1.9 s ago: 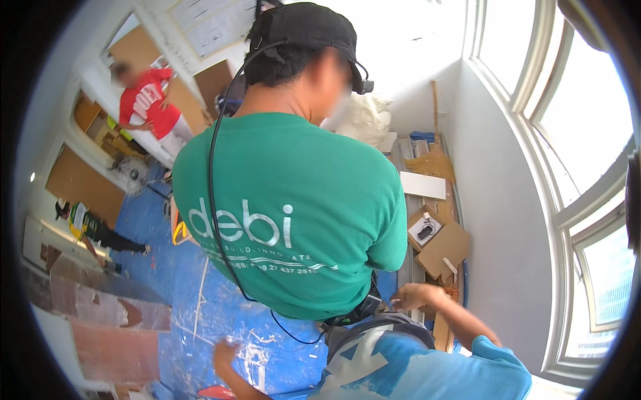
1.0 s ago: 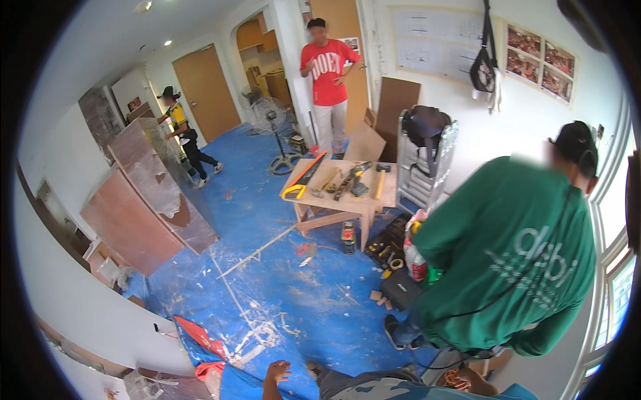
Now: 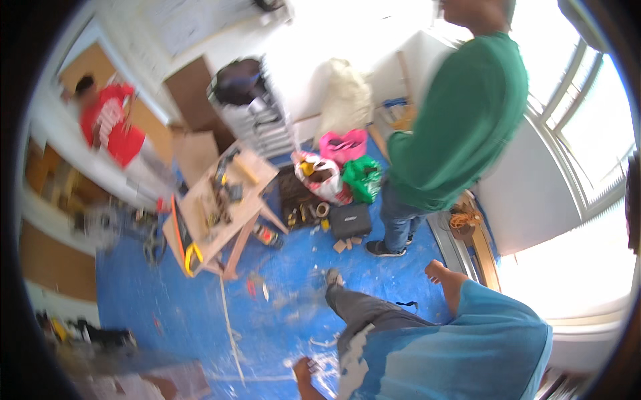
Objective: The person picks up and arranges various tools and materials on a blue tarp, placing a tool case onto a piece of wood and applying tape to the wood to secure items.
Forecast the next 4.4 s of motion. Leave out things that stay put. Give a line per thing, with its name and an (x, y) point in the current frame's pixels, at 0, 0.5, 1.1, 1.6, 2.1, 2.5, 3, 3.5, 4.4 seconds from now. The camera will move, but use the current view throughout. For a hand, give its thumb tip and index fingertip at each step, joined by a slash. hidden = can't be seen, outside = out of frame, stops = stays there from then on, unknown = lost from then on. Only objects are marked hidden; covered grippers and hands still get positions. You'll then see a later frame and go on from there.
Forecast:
black and yellow cordless drill: (226, 182) (226, 182) (244, 161) (228, 169) (222, 161) (228, 160) (228, 158) (237, 167) (242, 165)
open black tool case: (301, 198) (301, 198) (301, 198) (301, 198) (314, 187) (315, 195) (308, 200) stops
white and red cement sack bag: (320, 177) (320, 177) (320, 177) (320, 177) (320, 177) (320, 177) (320, 177) (332, 164) (349, 165)
left hand: (306, 356)/(307, 354) (261, 231)/(254, 230) (246, 161)/(231, 158) (228, 159)/(213, 155) (225, 149)/(216, 146) (227, 146)/(220, 145) (223, 144)/(215, 133) (233, 154)/(226, 155) (263, 170)/(255, 161)
right hand: (427, 273)/(427, 277) (192, 173)/(184, 168) (292, 266)/(303, 274) (322, 217)/(323, 214) (325, 208)/(325, 206) (331, 218)/(330, 215) (304, 185)/(304, 176) (307, 156)/(308, 159) (352, 146)/(352, 145)

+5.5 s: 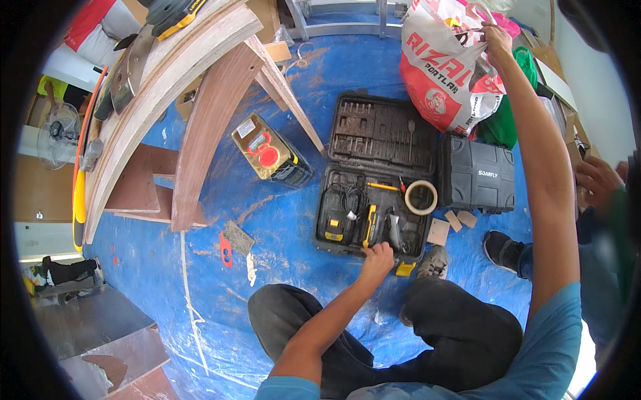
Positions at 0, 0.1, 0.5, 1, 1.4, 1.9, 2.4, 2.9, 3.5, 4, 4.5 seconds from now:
open black tool case: (379, 175) (377, 182) (341, 214) (330, 231) (329, 234) (322, 242) (320, 242) (325, 230) (296, 242) (290, 251) (290, 251)
white and red cement sack bag: (448, 70) (451, 68) (449, 56) (433, 59) (435, 54) (358, 83) (357, 92) stops
black and yellow tape measure: (104, 105) (104, 105) (104, 105) (104, 105) (104, 105) (104, 105) (104, 105) (104, 105) (104, 105) (104, 105) (110, 85)
left hand: (385, 257)/(382, 254) (382, 267)/(378, 264) (308, 294)/(308, 289) (322, 277)/(313, 272) (312, 281)/(304, 277) (295, 291)/(287, 290) (252, 259)/(247, 252) (294, 280)/(273, 275) (260, 289)/(252, 287) (113, 179)/(90, 168) (113, 89)/(108, 79)
right hand: (484, 27)/(478, 20) (487, 27)/(481, 19) (480, 22)/(475, 23) (422, 18)/(416, 24) (369, 26)/(369, 29) (282, 26)/(285, 36) (315, 24)/(320, 47) (409, 204)/(413, 197) (369, 232)/(380, 222) outside/(351, 388) (378, 368)/(375, 351)

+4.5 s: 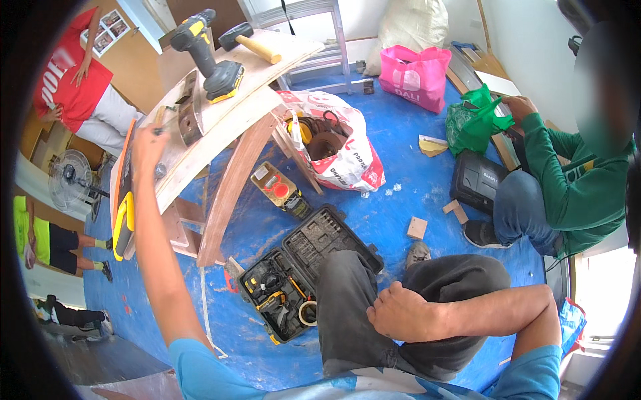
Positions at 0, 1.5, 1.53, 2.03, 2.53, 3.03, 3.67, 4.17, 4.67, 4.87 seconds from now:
black and yellow cordless drill: (206, 60) (206, 60) (206, 60) (206, 60) (206, 60) hidden hidden (229, 89) (383, 264) (345, 311)
long wooden hand plane: (189, 110) (189, 110) (186, 96) (191, 151) (407, 187) (406, 188) (396, 205) stops
left hand: (163, 135)/(155, 127) (207, 99)/(174, 103) (209, 100)/(179, 103) (202, 186)/(177, 176) (396, 216)/(394, 207) (405, 175)/(402, 168) (316, 297)/(306, 288) (316, 297)/(309, 292) (297, 322)/(285, 317) (300, 317)/(290, 315)
right hand: (389, 320)/(383, 309) (395, 312)/(381, 298) (396, 311)/(383, 298) (387, 305)/(383, 295) (397, 312)/(382, 296) (406, 318)/(391, 296) (356, 118)/(345, 97) (307, 75)/(303, 66) (507, 196)/(470, 117) (477, 267)/(476, 184)

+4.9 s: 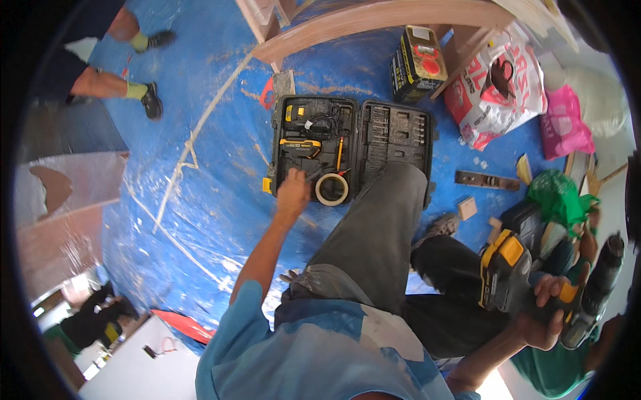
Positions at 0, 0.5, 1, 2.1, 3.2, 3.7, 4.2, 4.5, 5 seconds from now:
black and yellow cordless drill: (546, 293) (546, 300) (556, 320) (525, 288) (310, 181) (304, 180) (307, 182) (299, 185) (300, 178)
roll of masking tape: (332, 189) (367, 177) outside hidden hidden hidden hidden hidden hidden
gray utility knife: (309, 177) (362, 161) outside hidden hidden hidden hidden hidden hidden
left hand: (310, 186)/(302, 175) (351, 173)/(350, 163) outside (516, 268)/(515, 219) (355, 190)/(337, 172) (344, 184)/(325, 169) (345, 177)/(336, 156) (338, 175)/(321, 165) (318, 182)/(307, 165)
right hand: (561, 316)/(585, 264) (561, 316)/(576, 273) (556, 309)/(569, 267) (549, 263)/(540, 223) (496, 262)/(524, 225) (501, 263)/(520, 233) (502, 260)/(518, 234) (475, 252)/(475, 230) (347, 174)/(344, 166)

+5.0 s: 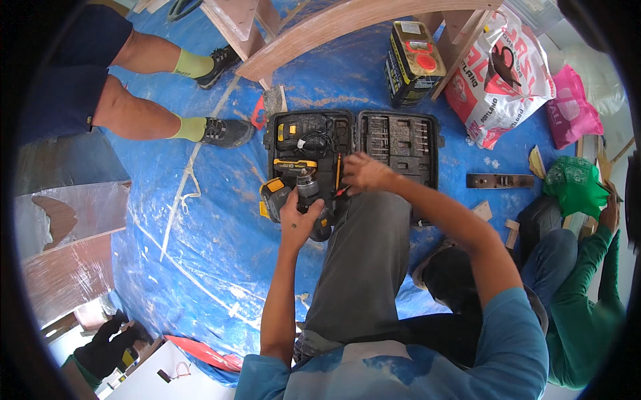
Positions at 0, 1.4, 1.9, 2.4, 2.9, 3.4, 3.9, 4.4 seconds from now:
black and yellow cordless drill: (296, 201) (305, 202) (311, 206) stops
small green driver bit: hidden hidden hidden outside hidden (338, 132) hidden hidden
left hand: (320, 202)/(308, 184) (350, 190)/(332, 176) (370, 116)/(361, 98) outside outside (337, 143)/(328, 142) unknown
right hand: (353, 190)/(349, 182) (406, 142)/(405, 142) (432, 363)/(421, 326) (491, 304)/(500, 274) (497, 306)/(509, 273) (492, 302)/(503, 272) (489, 301)/(501, 270) (480, 302)/(490, 277)

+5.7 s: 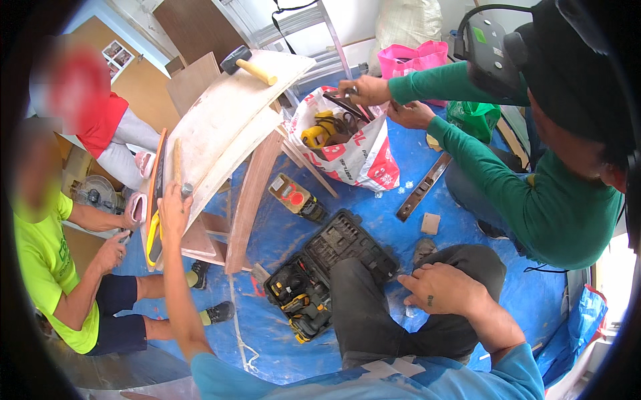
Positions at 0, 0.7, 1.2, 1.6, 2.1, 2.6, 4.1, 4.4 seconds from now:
wooden-handled claw hammer: (179, 175) (341, 87) (349, 86) hidden hidden hidden hidden hidden
black rubber mallet: (249, 66) (249, 66) (249, 66) (249, 66) (250, 69) (244, 98) (375, 238) (370, 220)
left hand: (192, 198)/(178, 187) (344, 97)/(329, 96) (349, 92)/(340, 90) (337, 133)/(333, 128) (266, 70)/(255, 77) (252, 148)/(260, 137) (337, 267)/(331, 264) (336, 304)/(322, 301)
right hand: (410, 302)/(409, 284) (394, 305)/(395, 286) (408, 302)/(404, 280) (399, 306)/(392, 283) (401, 296)/(399, 276) (394, 262)/(396, 236) (381, 250)/(379, 192) (369, 220)/(372, 184)

